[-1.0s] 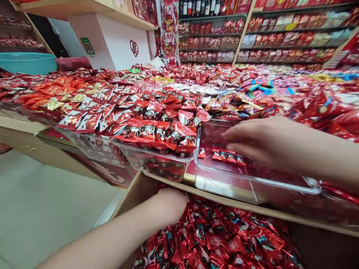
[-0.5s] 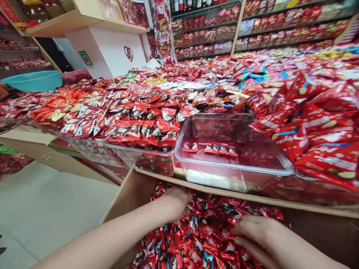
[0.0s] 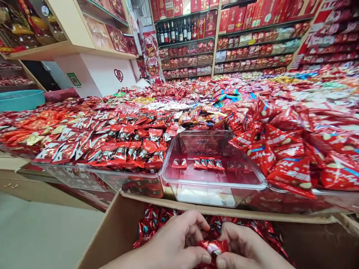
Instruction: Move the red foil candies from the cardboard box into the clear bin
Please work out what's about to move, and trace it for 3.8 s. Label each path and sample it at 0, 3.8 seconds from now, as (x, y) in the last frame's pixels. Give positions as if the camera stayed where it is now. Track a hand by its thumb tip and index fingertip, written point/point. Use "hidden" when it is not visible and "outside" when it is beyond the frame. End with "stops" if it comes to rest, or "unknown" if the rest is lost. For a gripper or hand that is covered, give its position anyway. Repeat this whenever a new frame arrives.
red foil candy: (213, 248) (188, 166)
left hand: (209, 259)/(208, 234) (177, 244)/(180, 237)
right hand: (214, 261)/(222, 253) (261, 262)/(243, 260)

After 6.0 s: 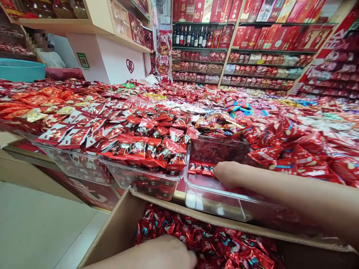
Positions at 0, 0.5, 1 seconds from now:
left hand: outside outside/(179, 259) (190, 238)/(191, 231)

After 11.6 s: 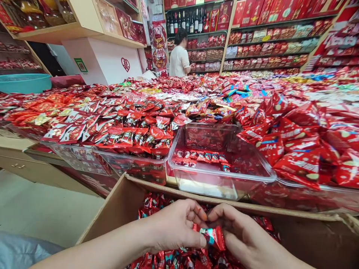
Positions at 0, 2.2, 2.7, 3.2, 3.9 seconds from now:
left hand: (208, 252)/(207, 222) (186, 268)/(187, 262) (185, 257)/(188, 234) (201, 248)/(202, 226) (214, 227)/(218, 222)
right hand: (224, 238)/(211, 228) (219, 166)/(215, 171) (222, 169)/(223, 172) unknown

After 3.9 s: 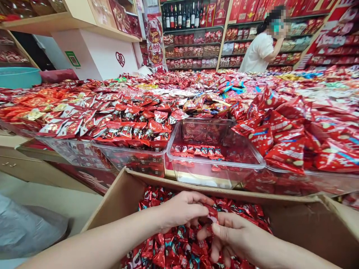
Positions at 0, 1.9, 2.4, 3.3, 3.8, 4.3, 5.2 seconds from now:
right hand: (211, 224)/(207, 233) (196, 164)/(197, 164) (232, 251)/(238, 259) (226, 226)/(220, 218) unknown

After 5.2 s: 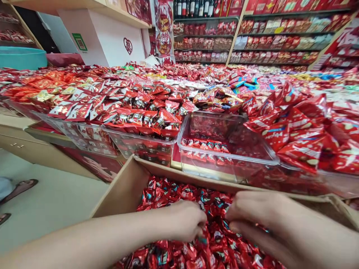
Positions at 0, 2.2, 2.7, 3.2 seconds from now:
right hand: (232, 212)/(229, 219) (225, 180)/(228, 176) (219, 156)/(218, 155) (227, 242)/(209, 231)

